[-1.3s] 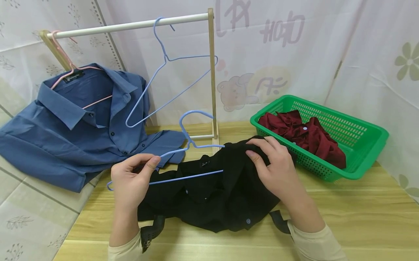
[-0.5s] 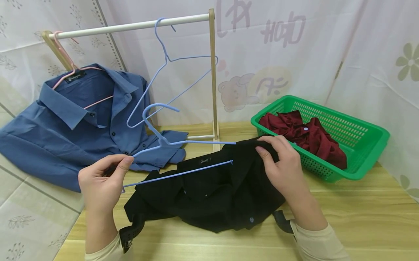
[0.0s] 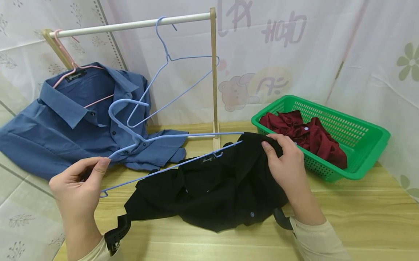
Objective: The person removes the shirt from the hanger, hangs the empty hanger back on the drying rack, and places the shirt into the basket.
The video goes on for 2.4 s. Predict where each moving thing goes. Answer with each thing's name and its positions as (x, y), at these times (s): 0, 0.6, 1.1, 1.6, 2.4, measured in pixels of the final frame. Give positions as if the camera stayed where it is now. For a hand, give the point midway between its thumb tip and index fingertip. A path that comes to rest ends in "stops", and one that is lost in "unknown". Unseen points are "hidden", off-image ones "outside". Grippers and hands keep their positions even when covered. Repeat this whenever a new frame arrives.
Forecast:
black shirt: (217, 188) (213, 192) (210, 197) (210, 189) (208, 194)
blue hanger with small hooks: (147, 149) (142, 140) (153, 135) (161, 136) (96, 96)
left hand: (111, 160) (109, 156) (122, 151) (131, 149) (62, 127)
right hand: (274, 140) (246, 144) (196, 177) (187, 194) (216, 126)

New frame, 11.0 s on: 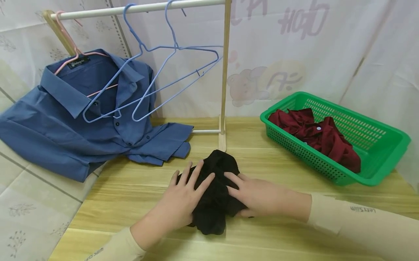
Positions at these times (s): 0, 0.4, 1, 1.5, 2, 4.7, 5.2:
black shirt: (215, 190) (214, 188) (214, 188) (216, 184) (229, 158) (342, 139) (347, 141)
left hand: (213, 197) (211, 199) (213, 203) (214, 196) (228, 167) unknown
right hand: (236, 203) (233, 197) (236, 200) (241, 196) (261, 169) (366, 142) unknown

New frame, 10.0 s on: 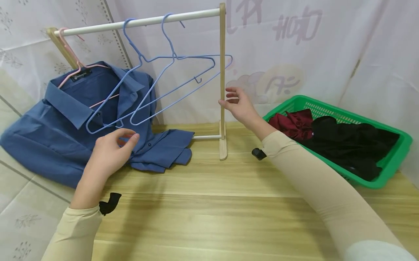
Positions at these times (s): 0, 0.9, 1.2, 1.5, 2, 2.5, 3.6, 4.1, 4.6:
blue collared shirt: (86, 129) (92, 130) (94, 129) (96, 130) (92, 128) (87, 126) (100, 147) (102, 158) (101, 170)
pink hanger: (82, 69) (82, 70) (83, 70) (86, 70) (79, 65) (73, 60) (82, 94) (87, 117) (80, 137)
left hand: (142, 133) (35, 100) (43, 100) (44, 99) (37, 96) (23, 90) (38, 136) (47, 163) (47, 182)

